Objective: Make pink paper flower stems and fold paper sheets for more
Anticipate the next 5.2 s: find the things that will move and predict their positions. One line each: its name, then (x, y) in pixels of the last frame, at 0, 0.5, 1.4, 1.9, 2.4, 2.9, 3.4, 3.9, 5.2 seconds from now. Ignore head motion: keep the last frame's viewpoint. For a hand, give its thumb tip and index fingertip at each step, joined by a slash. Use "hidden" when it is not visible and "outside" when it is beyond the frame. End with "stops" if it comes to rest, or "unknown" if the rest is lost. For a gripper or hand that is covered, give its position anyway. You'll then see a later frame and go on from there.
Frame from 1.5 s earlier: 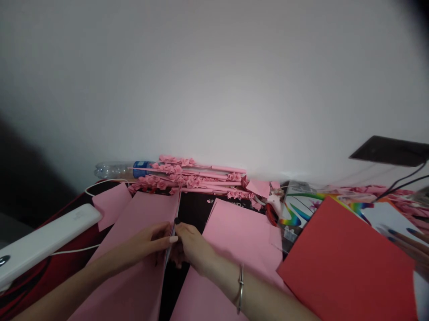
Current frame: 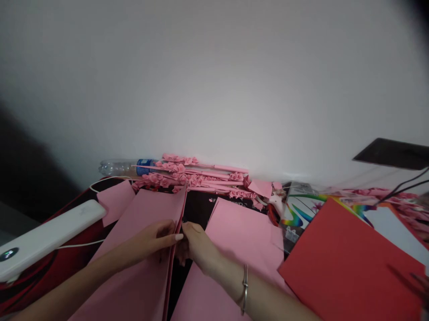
white paper sheet: hidden hidden (184, 206) (184, 208) (176, 250) (174, 252) (171, 251) (222, 247) (224, 249)
stack of large pink sheets: (137, 252) (138, 252) (138, 252) (139, 252) (137, 250) (136, 251) (130, 247) hidden (144, 235)
right hand: (180, 219)/(166, 234) (181, 219)/(167, 233) (183, 222)/(168, 233) (182, 220)/(170, 233) (182, 220)/(175, 234) (185, 223)/(180, 233) (182, 233)/(172, 226) (254, 228)/(245, 225) (262, 229)/(257, 232)

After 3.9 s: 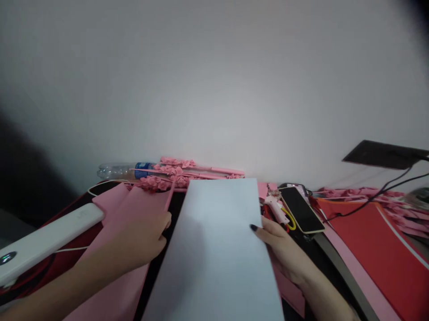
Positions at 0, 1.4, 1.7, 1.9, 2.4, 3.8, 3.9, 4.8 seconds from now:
white paper sheet: (218, 245) (221, 249) (226, 252) (225, 252) (226, 249) (225, 231) (227, 227) (216, 209)
pink paper square: (240, 232) (240, 232) (240, 232) (240, 232) (240, 232) (240, 232) (240, 232) (239, 249)
right hand: (248, 226)/(240, 224) (256, 228)/(252, 231) (256, 227)/(254, 230) (263, 227)/(260, 231) (250, 227)/(251, 216) (247, 224)/(254, 204) (249, 221)/(254, 204) (265, 222)/(273, 231)

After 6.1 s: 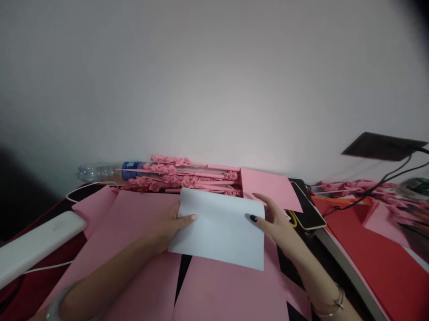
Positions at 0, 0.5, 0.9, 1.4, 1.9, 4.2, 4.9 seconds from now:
white paper sheet: (220, 228) (220, 227) (226, 218) (230, 211) (237, 204) (236, 219) (238, 220)
left hand: (200, 215)/(201, 206) (203, 215)/(203, 203) (201, 216)/(196, 198) (202, 220)/(203, 202) (213, 189)/(214, 175) (223, 225)/(228, 226) (210, 191)/(220, 178)
right hand: (252, 213)/(253, 195) (246, 216)/(248, 206) (255, 214)/(257, 203) (259, 218)/(271, 185) (246, 209)/(249, 197) (242, 212)/(241, 202) (246, 213)/(245, 201)

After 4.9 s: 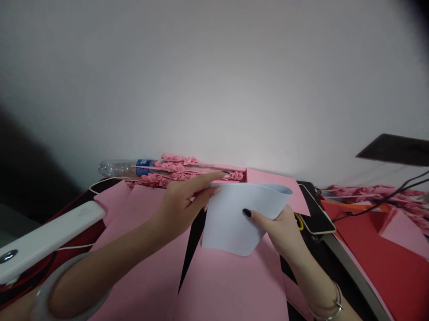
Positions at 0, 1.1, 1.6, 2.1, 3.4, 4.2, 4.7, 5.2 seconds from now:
white paper sheet: (239, 216) (239, 216) (239, 218) (239, 229) (234, 234) (234, 236) (219, 233) (236, 239)
left hand: (213, 187)/(222, 175) (212, 185)/(224, 186) (218, 190)/(224, 197) (212, 178)/(213, 181) (224, 220)/(216, 235) (223, 226)/(212, 244) (217, 212)/(203, 226) (213, 209)/(201, 218)
right hand: (247, 210)/(248, 199) (246, 210)/(248, 200) (247, 214)/(247, 207) (242, 211)/(240, 202) (237, 216)/(234, 210) (237, 218)/(234, 213) (241, 213)/(243, 197) (255, 216)/(254, 230)

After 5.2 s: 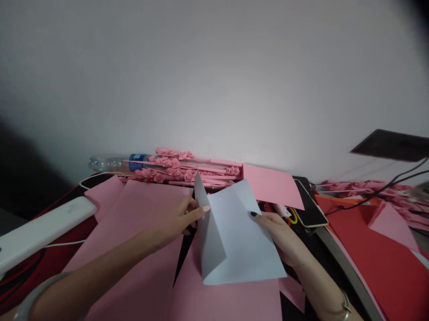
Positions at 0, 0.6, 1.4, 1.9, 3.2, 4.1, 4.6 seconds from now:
white paper sheet: (231, 234) (212, 243) (192, 239) (190, 238) (188, 235) (177, 240) (177, 236)
left hand: (209, 204)/(197, 213) (207, 212)/(206, 222) (225, 215)/(227, 232) (227, 224)/(234, 233) (217, 219)/(209, 231) (228, 235)/(217, 243) (229, 238)/(216, 242)
right hand: (251, 211)/(249, 224) (246, 222)/(230, 214) (222, 222)/(224, 200) (226, 223)/(223, 205) (231, 218)/(238, 233) (227, 219)/(224, 234) (223, 223)/(224, 232)

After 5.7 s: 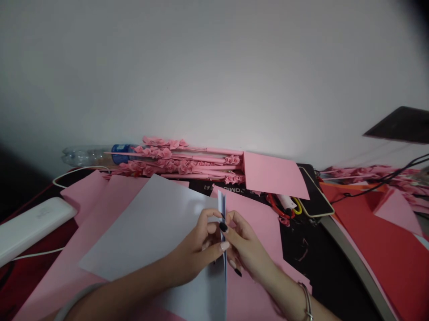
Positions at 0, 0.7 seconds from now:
left hand: (230, 242)/(225, 226) (213, 227)/(221, 230)
right hand: (222, 221)/(227, 228) (231, 223)/(231, 224)

